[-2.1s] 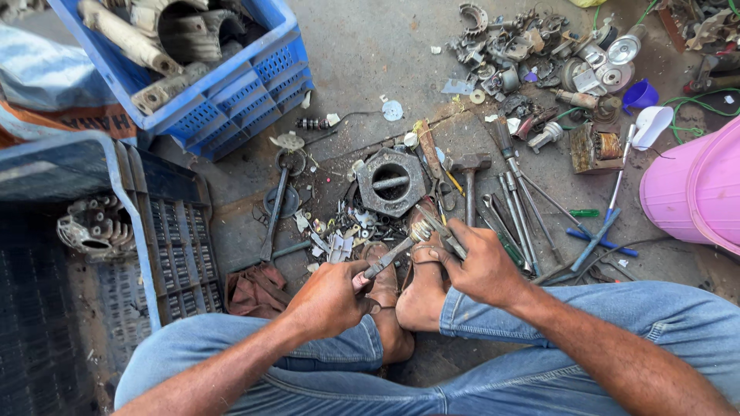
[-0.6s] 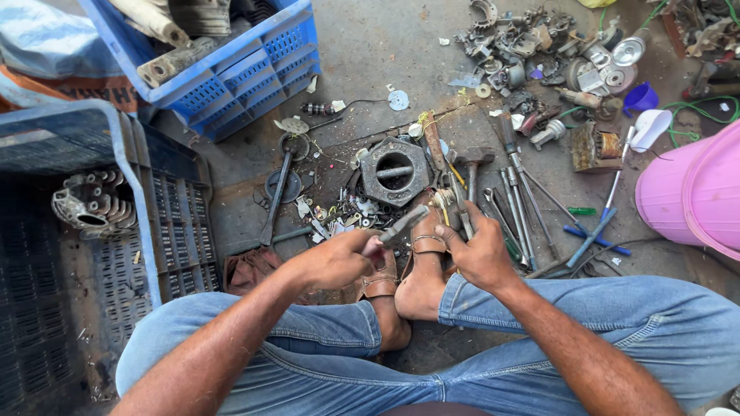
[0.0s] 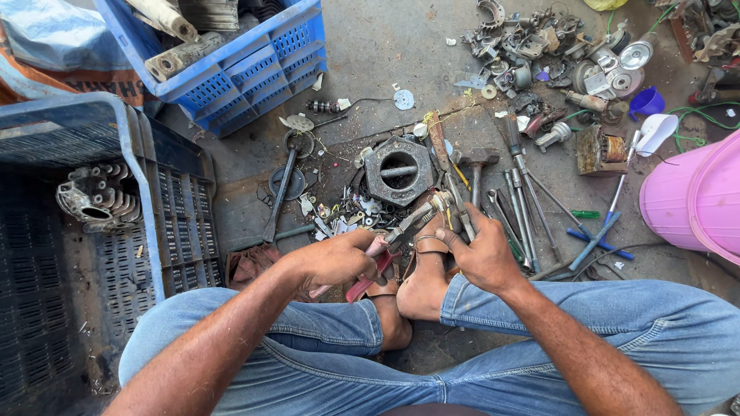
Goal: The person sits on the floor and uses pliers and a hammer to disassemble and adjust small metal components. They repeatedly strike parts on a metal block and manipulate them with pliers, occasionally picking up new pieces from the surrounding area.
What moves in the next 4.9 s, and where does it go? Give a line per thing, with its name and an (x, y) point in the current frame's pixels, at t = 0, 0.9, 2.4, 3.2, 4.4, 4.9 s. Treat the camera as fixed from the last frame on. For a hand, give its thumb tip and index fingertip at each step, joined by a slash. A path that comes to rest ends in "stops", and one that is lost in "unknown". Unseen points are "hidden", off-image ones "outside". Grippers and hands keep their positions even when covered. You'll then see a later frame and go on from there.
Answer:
pliers with red and pink handles: (383, 247) (387, 260) (385, 270) (389, 280) (366, 219) (377, 242)
bare steel long-nose pliers: (464, 215) (468, 219) (475, 225) (470, 237) (465, 226) (463, 223)
small cylindrical part with stacked washers: (442, 201) (448, 208) (452, 222) (447, 231) (437, 209) (438, 202)
left hand: (371, 277)/(386, 261) (378, 289)/(401, 293) (376, 295)/(390, 288) (398, 316)/(384, 296) (358, 229)/(352, 215) (376, 262)/(366, 257)
right hand: (437, 230)/(447, 215) (438, 235)/(441, 218) (446, 244)/(452, 224) (449, 255)/(454, 231) (454, 240)/(445, 231) (453, 231)/(452, 211)

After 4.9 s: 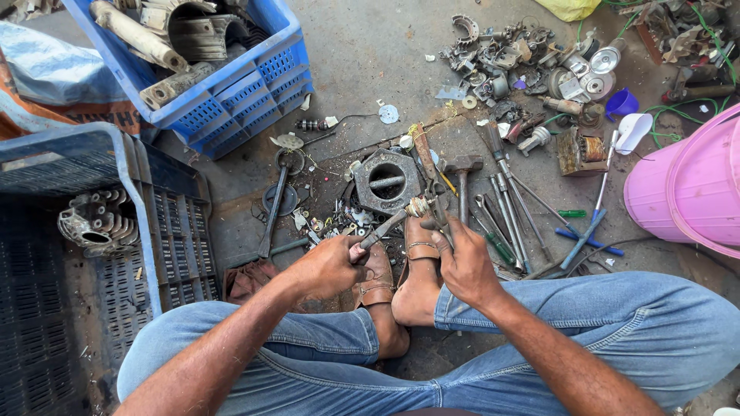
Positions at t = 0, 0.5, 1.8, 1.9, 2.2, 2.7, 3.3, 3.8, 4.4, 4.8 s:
pliers with red and pink handles: (362, 247) (363, 246) (387, 232) stops
bare steel long-nose pliers: (444, 225) (441, 223) (409, 259) (405, 260) (420, 244) hidden hidden hidden hidden hidden
small cylindrical part with stacked washers: (419, 207) (420, 210) (389, 232) (386, 233) (368, 217) (379, 239) (386, 242) (390, 243) (400, 233) (396, 233)
left hand: (364, 268)/(354, 264) (360, 258)/(348, 250) (394, 254)/(394, 217) (392, 252)/(395, 221) (377, 231)/(374, 209) (383, 256)/(374, 232) (390, 259)/(386, 233) (394, 256)/(384, 235) (387, 247)/(382, 236) (381, 243)/(380, 235)
right hand: (434, 233)/(433, 215) (436, 233)/(440, 218) (407, 265)/(392, 268) (405, 267)/(388, 267) (425, 260)/(425, 248) (402, 243)/(400, 233) (399, 245)/(400, 233) (403, 241)/(406, 235) (418, 226)/(416, 226) (413, 228)/(413, 227)

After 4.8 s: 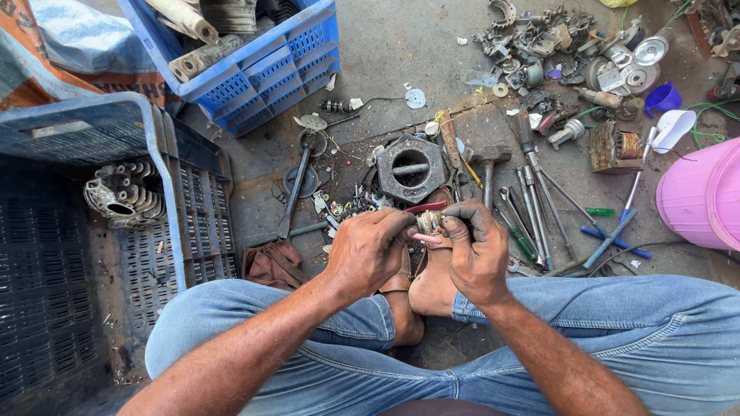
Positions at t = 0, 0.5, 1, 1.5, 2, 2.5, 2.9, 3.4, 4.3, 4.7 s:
pliers with red and pink handles: (414, 221) (414, 221) (414, 221) (414, 221) (414, 221) (414, 221) (414, 221) (414, 221) (414, 217) (436, 237)
small cylindrical part with stacked washers: (429, 222) (428, 220) (427, 227) (424, 227) (426, 225) (425, 237) (437, 231) (498, 197) (508, 188) (495, 186)
left hand: (413, 232)/(412, 224) (411, 231)/(411, 223) (397, 248)/(406, 230) (397, 245)/(403, 231) (403, 234)/(404, 224) (404, 257)/(406, 240) (405, 248)/(416, 232) (427, 199)/(419, 202) (429, 231)/(427, 218) (450, 258)/(449, 245)
right hand: (447, 218)/(447, 217) (445, 218)/(444, 214) (443, 236)/(435, 217) (455, 233)/(433, 214) (444, 230)/(438, 213) (447, 236)/(440, 242) (455, 234)/(444, 229) (515, 204)/(519, 206) (530, 191)/(523, 193) (513, 194)/(515, 189)

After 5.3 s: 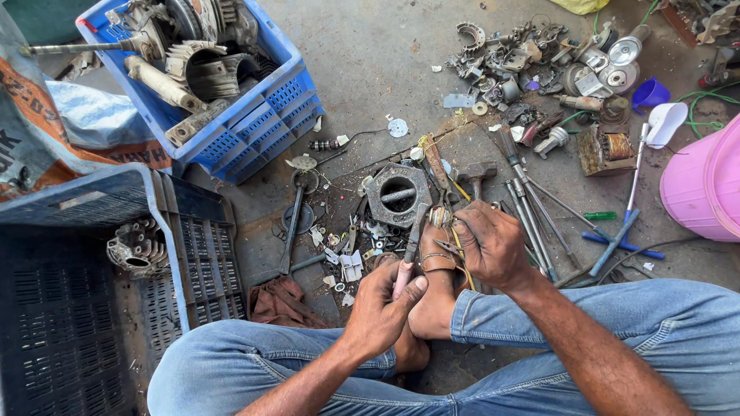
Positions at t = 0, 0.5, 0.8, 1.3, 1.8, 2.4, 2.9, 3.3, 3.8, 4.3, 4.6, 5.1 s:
pliers with red and pink handles: (407, 265) (404, 264) (397, 264) (395, 256) (386, 247) (360, 248) (352, 245) (348, 250) (349, 255) (369, 276) (379, 287) (351, 247)
bare steel long-nose pliers: (452, 251) (452, 251) (452, 251) (453, 251) (443, 209) (437, 241) (416, 245) (414, 248) (406, 250) (418, 220) (455, 212) (413, 246)
small cylindrical part with stacked washers: (441, 216) (435, 219) (428, 224) (421, 214) (415, 213) (388, 206) (386, 211) (383, 220) (375, 223) (381, 212) (406, 226) (380, 212)
left hand: (423, 282)/(414, 284) (424, 285)/(403, 278) (420, 281)/(409, 282) (399, 260)/(405, 276) (389, 254)/(395, 270) (392, 255)/(366, 252) (355, 249)/(339, 232) (350, 250)/(335, 237) (361, 247)/(345, 243) (400, 290)/(385, 290) (408, 307)/(396, 303) (367, 251)/(347, 249)
right hand: (457, 221)/(459, 217) (449, 230)/(453, 216) (457, 209)/(457, 201) (457, 259)/(455, 239) (427, 221)/(426, 215) (438, 262)/(426, 228) (420, 275)/(412, 241) (422, 277)/(412, 247) (402, 279)/(393, 252) (420, 222)/(423, 208) (463, 181)/(461, 175) (410, 270)/(404, 257)

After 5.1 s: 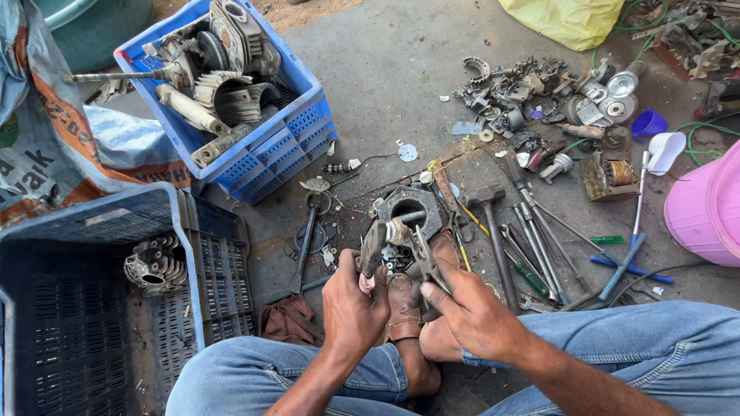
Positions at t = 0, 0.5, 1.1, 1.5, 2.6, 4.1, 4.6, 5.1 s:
pliers with red and pink handles: (369, 266) (365, 266) (379, 293) (376, 274) (377, 276) (359, 270) (357, 275) (356, 282)
bare steel long-nose pliers: (429, 266) (426, 268) (454, 218) (456, 231) (463, 240) (421, 262) (419, 269) (413, 275)
small cylindrical part with stacked washers: (397, 232) (398, 235) (396, 230) (404, 236) (406, 239) (390, 235) (392, 246) (385, 254)
left hand: (384, 270)/(365, 268) (370, 270)/(354, 257) (412, 304)/(401, 308) (398, 283)/(379, 282) (397, 285)/(381, 283) (365, 273)/(349, 260) (356, 277)/(343, 260) (363, 278)/(349, 264)
right hand: (427, 289)/(420, 276) (421, 292)/(418, 274) (450, 220)/(456, 209) (431, 238)/(422, 239) (423, 250)/(428, 238) (427, 300)/(403, 272) (423, 302)/(405, 291) (406, 303)/(392, 286)

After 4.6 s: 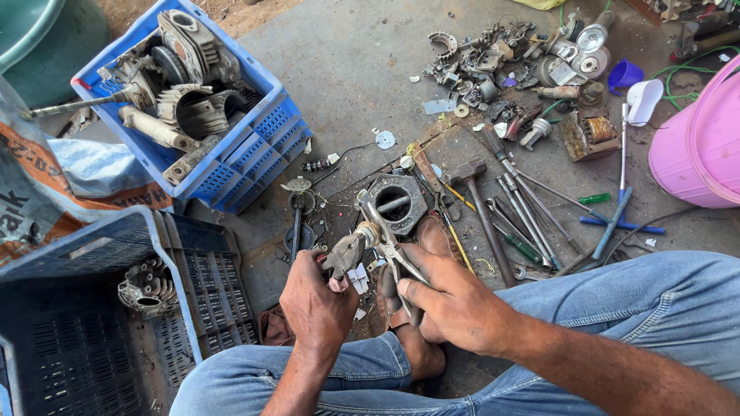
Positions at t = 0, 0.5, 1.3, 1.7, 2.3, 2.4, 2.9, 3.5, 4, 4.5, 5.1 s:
pliers with red and pink handles: (339, 268) (339, 276) (323, 276) (323, 287) (360, 265) (367, 278) (370, 292) (364, 286) (348, 262) (325, 283) (354, 271)
bare steel long-nose pliers: (394, 254) (389, 261) (372, 260) (444, 308) (409, 237) (410, 230) (404, 225) (401, 226) (395, 241) (455, 311) (429, 280)
small cylindrical part with stacked washers: (368, 235) (361, 244) (343, 247) (391, 294) (377, 222) (376, 224) (376, 229) (371, 226) (371, 224) (378, 289) (380, 246)
left hand: (339, 271)/(322, 256) (345, 270)/(328, 258) (337, 256)/(321, 262) (334, 258)/(320, 264) (398, 285)/(380, 294) (401, 293)/(387, 301) (401, 309)/(386, 307) (402, 300)/(387, 302) (365, 260)/(351, 261) (339, 274)/(329, 260) (383, 272)/(366, 271)
right hand: (401, 287)/(384, 277) (384, 290)/(370, 275) (367, 288)/(359, 278) (435, 320)/(435, 332) (425, 261)/(417, 226) (421, 246)/(414, 208) (418, 223)/(407, 197) (414, 225)/(404, 201) (394, 262)/(396, 223) (463, 316)/(432, 317) (392, 263)/(400, 239)

